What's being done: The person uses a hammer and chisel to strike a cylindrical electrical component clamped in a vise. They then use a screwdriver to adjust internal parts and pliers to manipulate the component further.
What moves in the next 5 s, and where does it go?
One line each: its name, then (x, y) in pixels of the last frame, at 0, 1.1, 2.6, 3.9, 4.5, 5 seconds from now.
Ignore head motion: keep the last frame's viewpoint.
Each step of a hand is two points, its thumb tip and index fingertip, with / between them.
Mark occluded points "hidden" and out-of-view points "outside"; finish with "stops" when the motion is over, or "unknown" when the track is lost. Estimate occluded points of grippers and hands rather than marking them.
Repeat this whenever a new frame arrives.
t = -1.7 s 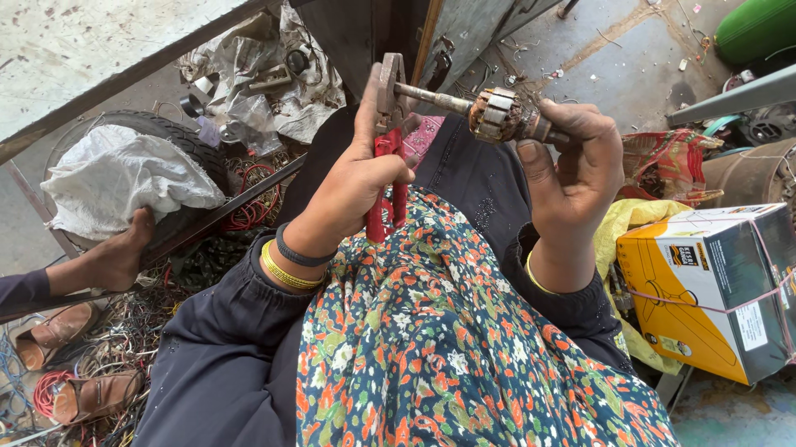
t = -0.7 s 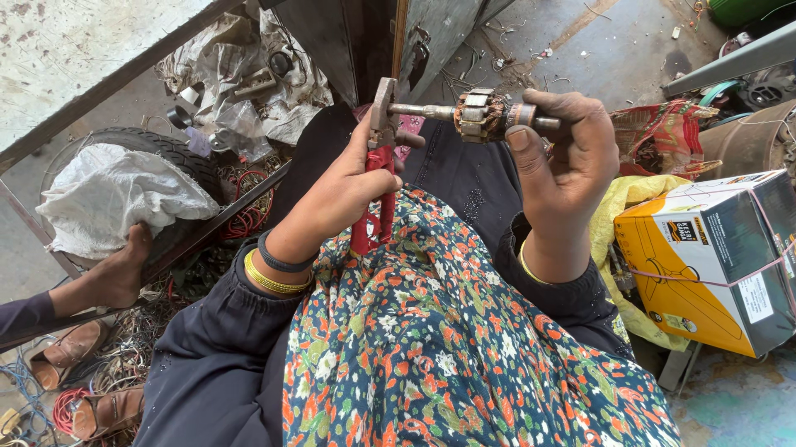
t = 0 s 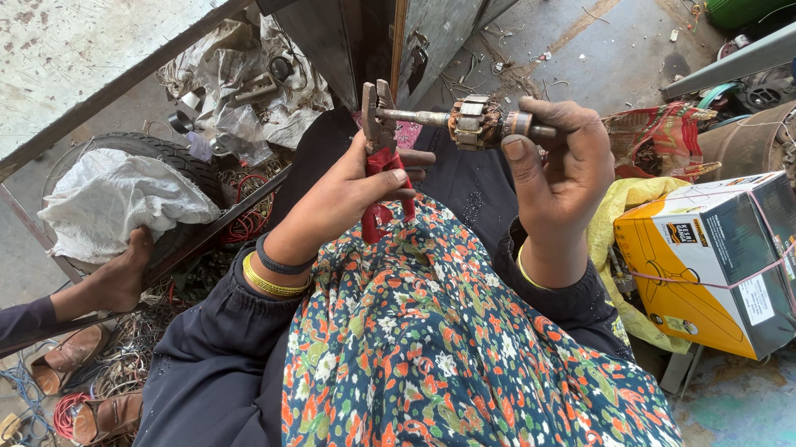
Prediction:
red-handled pliers: (381, 156) (370, 155) (348, 153) (364, 152) stops
motor armature with steel shaft: (471, 122) (418, 121) (398, 143) (431, 120) (440, 126) (431, 131)
left hand: (399, 172)/(403, 122) (401, 150)/(399, 129) (374, 151)/(370, 128) (395, 159)/(386, 132) (395, 157)/(377, 149) (389, 150)/(381, 126)
right hand: (513, 141)/(534, 114) (450, 155)/(472, 116) (401, 177)/(411, 134) (452, 143)/(459, 107) (452, 157)/(463, 114) (461, 146)/(447, 131)

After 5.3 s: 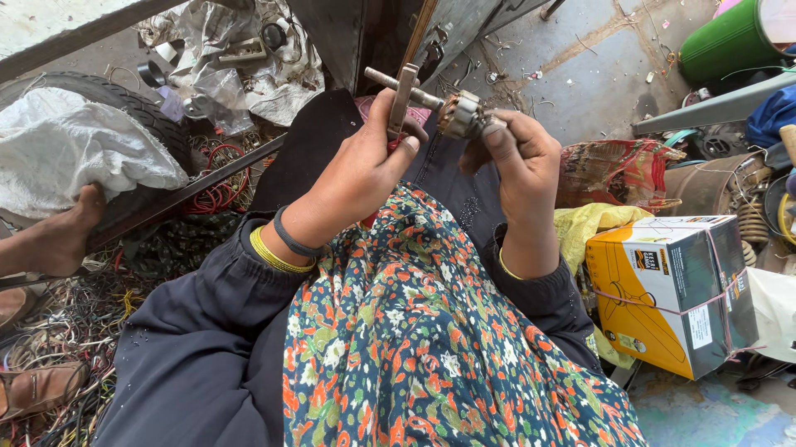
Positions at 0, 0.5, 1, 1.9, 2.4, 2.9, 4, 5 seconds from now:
red-handled pliers: (392, 139) (386, 128) (356, 121) (403, 150) (414, 181) (410, 189) (419, 181) (416, 198)
motor armature with steel shaft: (460, 114) (461, 103) (479, 125) (488, 153) (487, 173) (499, 179) (481, 174) (469, 180)
left hand: (413, 140)/(406, 90) (409, 127)/(409, 92) (403, 119)/(393, 93) (438, 164)/(439, 139) (452, 201)/(459, 168) (459, 216)/(459, 180) (463, 212)/(469, 148) (471, 224)/(473, 161)
right hand: (492, 130)/(478, 119) (474, 141)/(489, 96) (490, 153)/(509, 114) (514, 183)/(552, 141) (514, 196)/(579, 153) (542, 193)/(583, 134) (516, 188)/(551, 130) (512, 186)/(501, 144)

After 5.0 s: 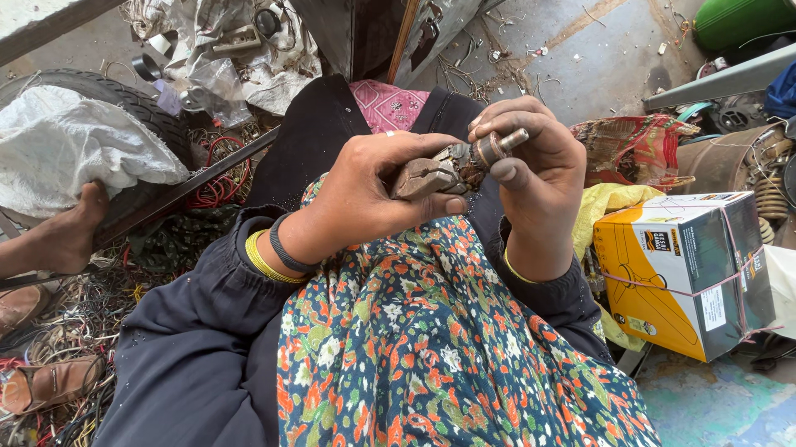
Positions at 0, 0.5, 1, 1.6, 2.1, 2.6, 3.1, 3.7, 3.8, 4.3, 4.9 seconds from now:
red-handled pliers: (405, 187) (401, 188) (404, 190) (405, 187) (409, 185) (410, 179) (406, 177) (395, 165) (389, 160) (382, 155) (375, 144)
motor armature with steel shaft: (459, 168) (458, 179) (462, 179) (463, 174) (475, 170) (484, 178) (479, 176) (454, 124) (444, 111) (427, 102) (455, 147)
left hand: (462, 213)/(463, 148) (454, 207)/(467, 173) (456, 221)/(469, 158) (459, 223)/(467, 146) (464, 215)/(468, 139) (458, 201)/(473, 161) (456, 181)/(453, 187) (419, 121)/(447, 147) (410, 109)/(438, 132) (403, 109)/(429, 119) (421, 126)/(431, 112)
right hand: (501, 173)/(491, 131) (515, 179)/(488, 136) (524, 177)/(492, 135) (532, 165)/(491, 128) (550, 147)/(502, 124) (548, 135)/(488, 134) (523, 120)/(467, 123) (509, 111)/(487, 59) (514, 120)/(493, 61) (455, 170)/(473, 127) (563, 161)/(546, 143)

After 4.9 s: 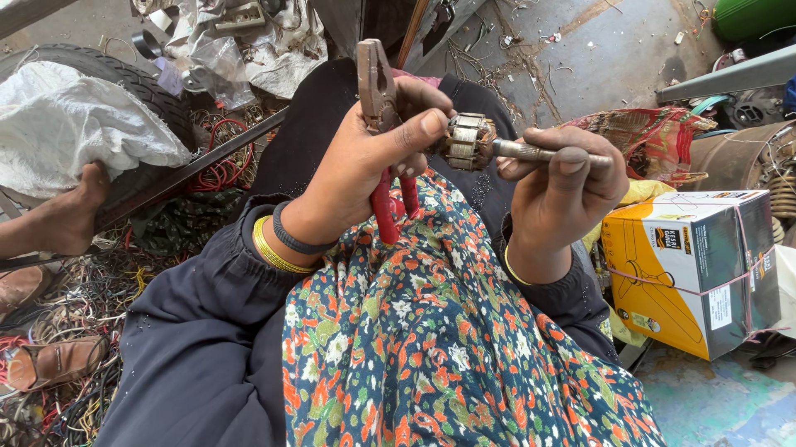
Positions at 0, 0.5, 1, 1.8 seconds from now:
red-handled pliers: (384, 137) (381, 128) outside hidden
motor armature with steel shaft: (468, 142) (520, 166) (511, 162) (501, 140)
left hand: (434, 119)/(444, 104) (392, 73)/(416, 64) outside outside
right hand: (580, 160)/(563, 139) (623, 151)/(601, 148) (571, 132)/(549, 137) (545, 111)/(526, 118)

